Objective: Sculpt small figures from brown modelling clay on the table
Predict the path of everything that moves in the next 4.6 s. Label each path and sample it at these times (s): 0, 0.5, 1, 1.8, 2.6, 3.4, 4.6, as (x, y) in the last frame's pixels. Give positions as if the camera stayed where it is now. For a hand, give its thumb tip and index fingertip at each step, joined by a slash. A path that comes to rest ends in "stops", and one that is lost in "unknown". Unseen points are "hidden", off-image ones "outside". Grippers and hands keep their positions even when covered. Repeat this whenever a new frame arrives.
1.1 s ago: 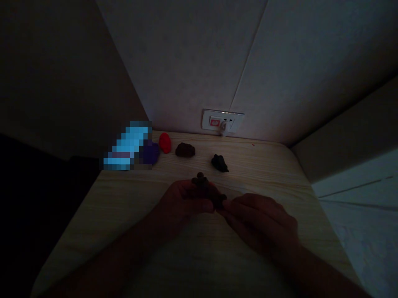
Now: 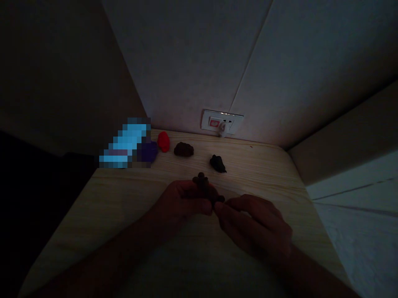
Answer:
left hand: (216, 207)/(215, 194) (213, 202)/(213, 190) (214, 204)/(213, 192) (215, 206)/(214, 192) (215, 203)/(213, 190) (213, 204)/(212, 191) (216, 210)/(207, 191)

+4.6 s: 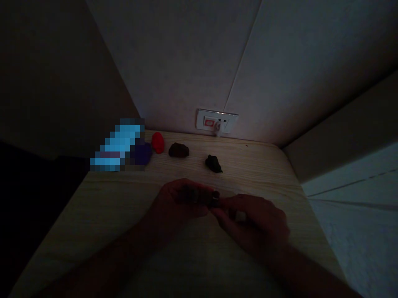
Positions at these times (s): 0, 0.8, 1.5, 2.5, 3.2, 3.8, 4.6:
brown clay bear figure: (201, 196) (202, 200) (201, 195) (199, 194) (197, 196) (203, 188) (202, 188)
left hand: (212, 211)/(202, 192) (215, 212)/(206, 193) (212, 207)/(204, 191) (213, 206)/(206, 190) (215, 208)/(207, 191) (210, 202)/(206, 189) (208, 203)/(207, 191)
right hand: (215, 207)/(219, 207) (215, 204)/(219, 210) (213, 206)/(218, 204) (216, 206)/(212, 203) (217, 204)/(214, 205) (214, 208)/(210, 204) (214, 210)/(208, 204)

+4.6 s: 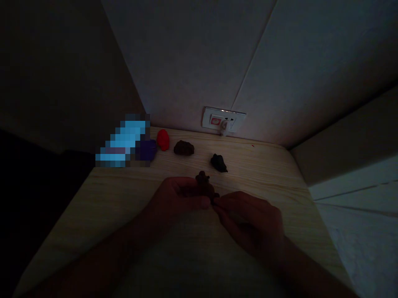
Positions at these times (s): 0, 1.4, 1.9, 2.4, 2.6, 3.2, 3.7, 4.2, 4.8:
brown clay bear figure: (207, 187) (203, 196) (204, 195) (204, 195) (202, 191) (210, 185) (212, 187) (213, 190) (213, 193)
left hand: (213, 203)/(212, 190) (215, 204)/(207, 186) (216, 205)/(208, 187) (215, 205)/(208, 188) (213, 201)/(207, 186) (212, 194)/(214, 182) (215, 206)/(218, 185) (214, 207)/(218, 188) (212, 207)/(218, 191)
right hand: (218, 210)/(214, 204) (218, 201)/(218, 200) (220, 201)/(220, 201) (221, 200)/(220, 199) (221, 200)/(221, 199) (221, 207)/(224, 194) (217, 209)/(216, 201) (215, 215)/(221, 195) (217, 217)/(218, 204)

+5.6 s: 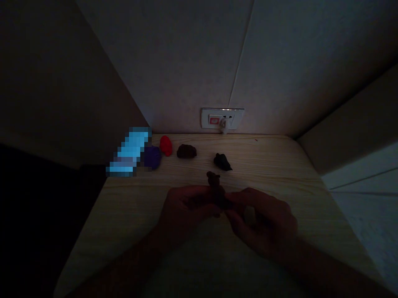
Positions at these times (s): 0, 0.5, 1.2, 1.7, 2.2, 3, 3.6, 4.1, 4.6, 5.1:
brown clay bear figure: (217, 190) (215, 189) (209, 197) (209, 200) (212, 204) (208, 201) (208, 202) (210, 202) (208, 201) (205, 198)
left hand: (224, 211)/(223, 194) (222, 209)/(219, 189) (221, 209)/(210, 188) (222, 211)/(213, 190) (223, 209)/(216, 191) (221, 212)/(212, 191) (220, 210)/(213, 191) (221, 211)/(215, 191) (222, 209)/(214, 190) (221, 209)/(210, 189)
right hand: (229, 210)/(225, 198) (228, 210)/(225, 201) (228, 208)/(227, 208) (228, 207)/(226, 209) (230, 208)/(228, 213) (226, 206)/(229, 208) (228, 204)/(231, 210) (230, 208)/(229, 212) (229, 207)/(227, 211) (226, 205)/(229, 206)

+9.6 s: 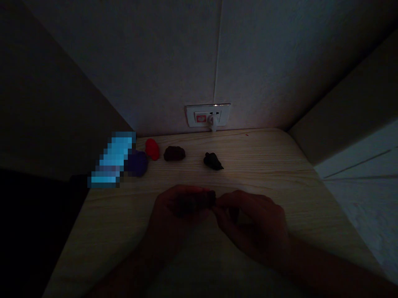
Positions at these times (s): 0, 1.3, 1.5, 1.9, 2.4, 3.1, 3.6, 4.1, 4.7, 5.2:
brown clay bear figure: (194, 202) (194, 202) (194, 202) (193, 202) (192, 199) (205, 195) (206, 195) (195, 204) (196, 208) (197, 208)
left hand: (212, 212)/(202, 193) (212, 212)/(200, 192) (212, 212)/(199, 192) (211, 213)/(197, 193) (209, 212)/(197, 190) (206, 204)/(213, 190) (208, 208)/(211, 191) (211, 216)/(197, 195) (212, 218)/(201, 199) (213, 217)/(203, 197)
right hand: (217, 208)/(218, 209) (216, 208)/(217, 207) (216, 208)/(217, 207) (215, 209)/(218, 208) (216, 211)/(218, 207) (213, 217)/(213, 203) (217, 215)/(217, 208) (219, 211)/(221, 212) (217, 212)/(221, 212) (219, 211)/(222, 215)

